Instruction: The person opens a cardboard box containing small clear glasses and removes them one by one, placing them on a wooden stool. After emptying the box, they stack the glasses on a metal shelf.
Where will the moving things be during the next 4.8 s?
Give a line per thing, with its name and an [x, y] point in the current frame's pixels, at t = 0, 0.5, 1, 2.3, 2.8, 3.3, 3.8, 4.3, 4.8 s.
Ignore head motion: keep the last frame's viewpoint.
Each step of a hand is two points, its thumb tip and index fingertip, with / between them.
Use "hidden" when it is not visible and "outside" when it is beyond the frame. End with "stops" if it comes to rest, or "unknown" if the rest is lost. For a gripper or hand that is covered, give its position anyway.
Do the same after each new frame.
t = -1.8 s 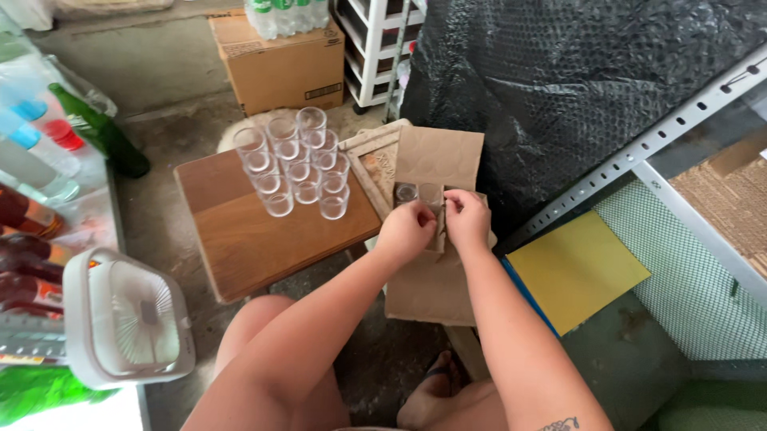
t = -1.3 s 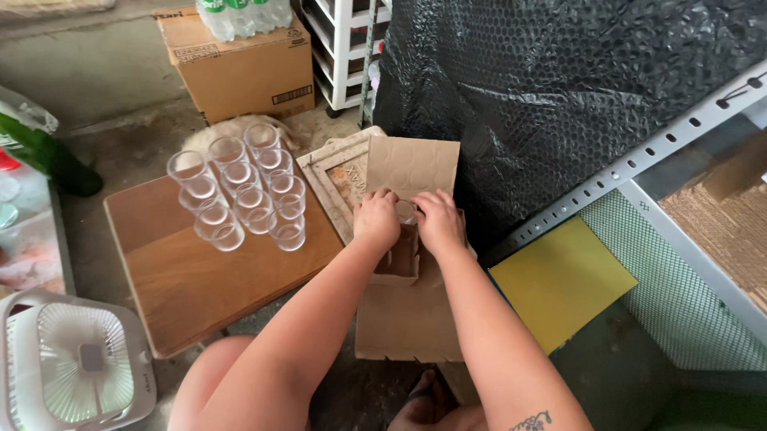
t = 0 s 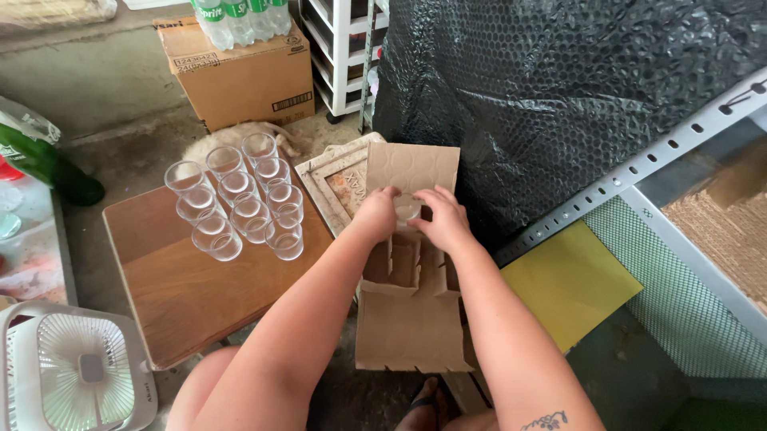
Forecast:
small clear glass: [406, 210] [410, 214] [346, 257] [239, 265] stops
left hand: [394, 218]/[397, 195] [397, 223]/[395, 198] [327, 271]/[320, 252] [217, 280]/[213, 269] [224, 275]/[217, 273] [228, 299]/[221, 296] [367, 250]/[363, 238] [374, 220]/[372, 216] [372, 215]/[367, 214]
right hand: [408, 222]/[414, 196] [411, 231]/[425, 198] [344, 276]/[363, 236] [235, 282]/[260, 259] [240, 278]/[261, 262] [282, 287]/[287, 278] [380, 247]/[386, 241] [406, 219]/[407, 209] [385, 227]/[382, 213]

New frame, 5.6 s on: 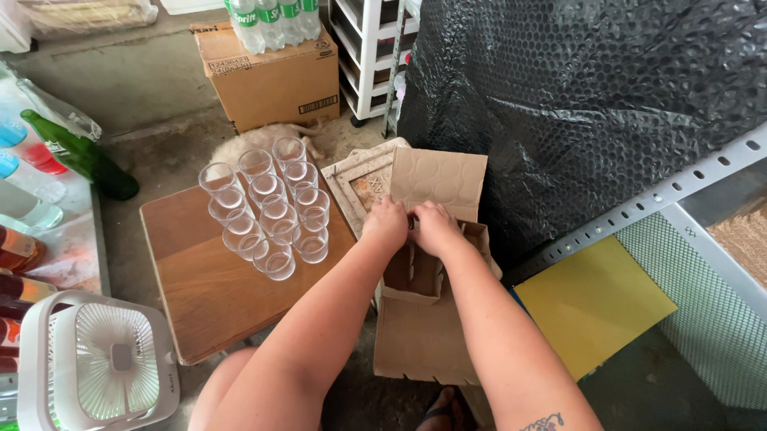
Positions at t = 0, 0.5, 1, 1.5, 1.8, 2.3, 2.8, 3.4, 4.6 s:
small clear glass: [410, 218] [416, 202] [426, 240] [413, 269] [382, 279] [237, 285] [208, 279] [219, 273] [228, 269]
left hand: [401, 213]/[397, 213] [421, 215]/[408, 191] [429, 202]/[428, 203] [403, 250]/[406, 263] [354, 307]/[366, 269] [236, 326]/[221, 280] [213, 310]/[195, 271] [226, 301]/[207, 268] [395, 311]/[373, 294]
right hand: [409, 233]/[410, 216] [419, 213]/[422, 190] [449, 235]/[442, 216] [407, 297]/[425, 253] [370, 306]/[391, 258] [227, 319]/[264, 277] [209, 314]/[233, 276] [218, 312]/[244, 266] [498, 361]/[502, 331]

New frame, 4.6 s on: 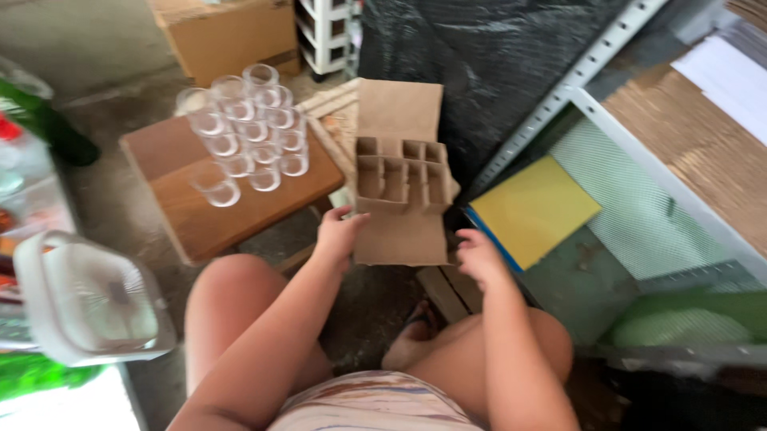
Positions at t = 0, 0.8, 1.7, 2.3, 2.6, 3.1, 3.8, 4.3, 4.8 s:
left hand: [370, 214]/[348, 209] [384, 230]/[356, 216] [374, 194]/[368, 189] [380, 188]/[375, 186] [389, 194]/[389, 174] [397, 190]/[388, 190] [420, 235]/[391, 195] [379, 127]/[360, 130] [344, 109]/[353, 129]
right hand: [460, 255]/[461, 234] [451, 240]/[457, 236] [436, 191]/[441, 184] [435, 183]/[435, 188] [428, 186]/[429, 187] [423, 184]/[419, 184] [429, 199]/[431, 181] [443, 163]/[447, 157] [446, 143]/[441, 152]

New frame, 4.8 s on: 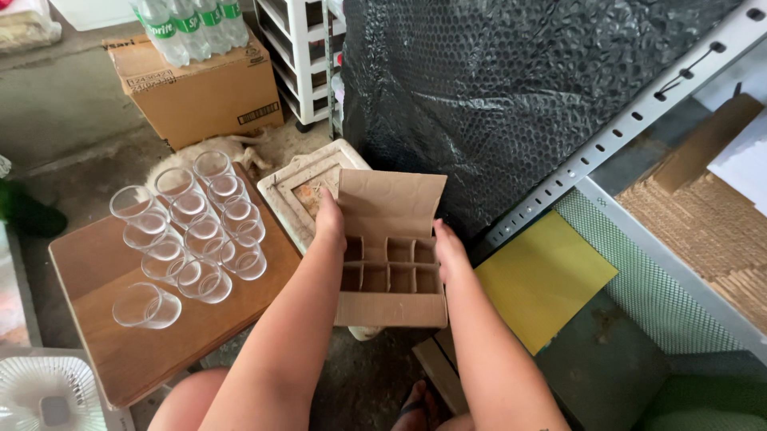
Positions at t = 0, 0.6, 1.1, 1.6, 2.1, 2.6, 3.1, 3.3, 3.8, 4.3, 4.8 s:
small cardboard box with dividers: [389, 261] [394, 274] [394, 281] [394, 281] [392, 283] [406, 305] [481, 325] [601, 353] outside hidden outside
left hand: [321, 186]/[335, 201] [369, 237]/[361, 207] [382, 336]/[354, 275] [360, 327]/[353, 278] [356, 328]/[348, 277] [367, 344]/[356, 284] [419, 380]/[407, 284] [506, 404]/[511, 294] outside outside outside
right hand: [440, 217]/[436, 221] [448, 227]/[454, 219] [430, 330]/[438, 272] [430, 330]/[440, 286] [431, 331]/[439, 294] [446, 359]/[457, 319] [534, 412]/[552, 364] outside unknown

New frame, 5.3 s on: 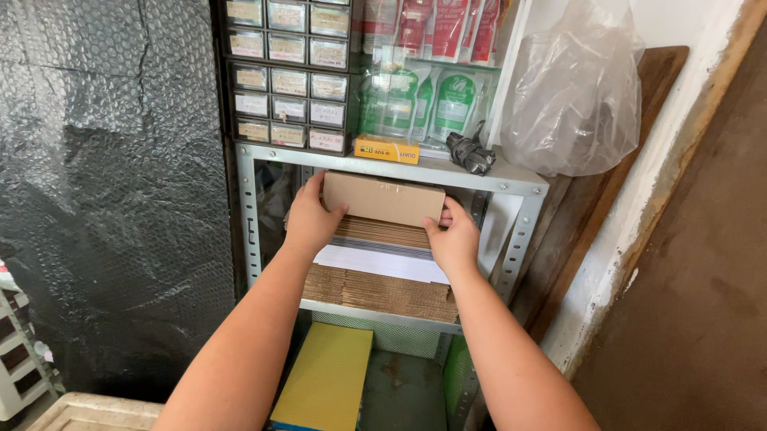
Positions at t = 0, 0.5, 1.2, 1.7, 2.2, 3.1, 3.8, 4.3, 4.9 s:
small cardboard box with dividers: [383, 199] [384, 201] [383, 203] [384, 206] [363, 200] stops
stack of flattened brown and white cardboard: [378, 261] [378, 261] [378, 261] [378, 261] [378, 261] [374, 259] [374, 260] [356, 255] [359, 255]
left hand: [345, 207]/[321, 175] [343, 215]/[325, 183] [343, 222]/[323, 203] [340, 225]/[324, 210] [333, 295]/[291, 273] [354, 299]/[310, 288] [318, 298]/[281, 278] [330, 302]/[294, 281] [342, 317]/[312, 287]
right hand: [424, 221]/[443, 200] [428, 224]/[442, 202] [423, 230]/[441, 209] [425, 233]/[442, 215] [446, 309]/[470, 294] [443, 316]/[458, 300] [439, 313]/[458, 292] [428, 309]/[441, 289] [426, 307]/[439, 289]

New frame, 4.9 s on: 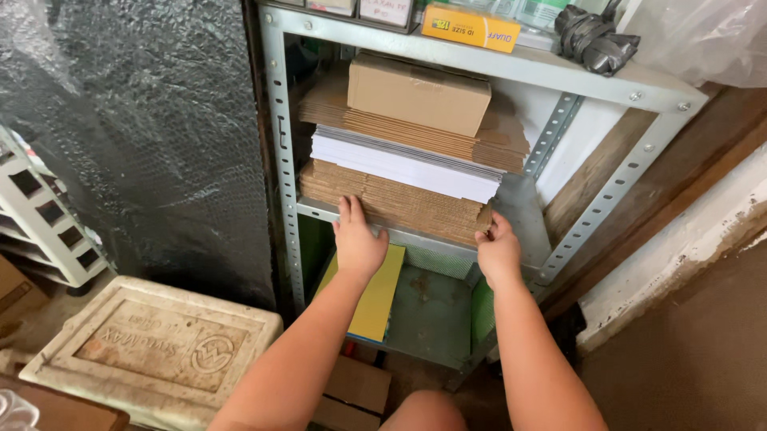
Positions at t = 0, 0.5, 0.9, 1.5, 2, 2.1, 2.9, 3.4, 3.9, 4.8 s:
small clear glass: hidden outside outside outside outside outside [65, 402] [342, 265] [483, 236] [504, 225]
left hand: [383, 234]/[352, 198] [328, 311]/[325, 295] outside/[107, 424] outside outside outside outside [338, 295]/[322, 261] [484, 256]/[469, 237] [500, 245]/[493, 234]
right hand: [476, 231]/[493, 212] [418, 250]/[432, 234] [244, 318]/[239, 313] outside outside outside outside/[67, 396] [342, 289]/[358, 260] [482, 253]/[500, 238] [501, 238]/[518, 228]

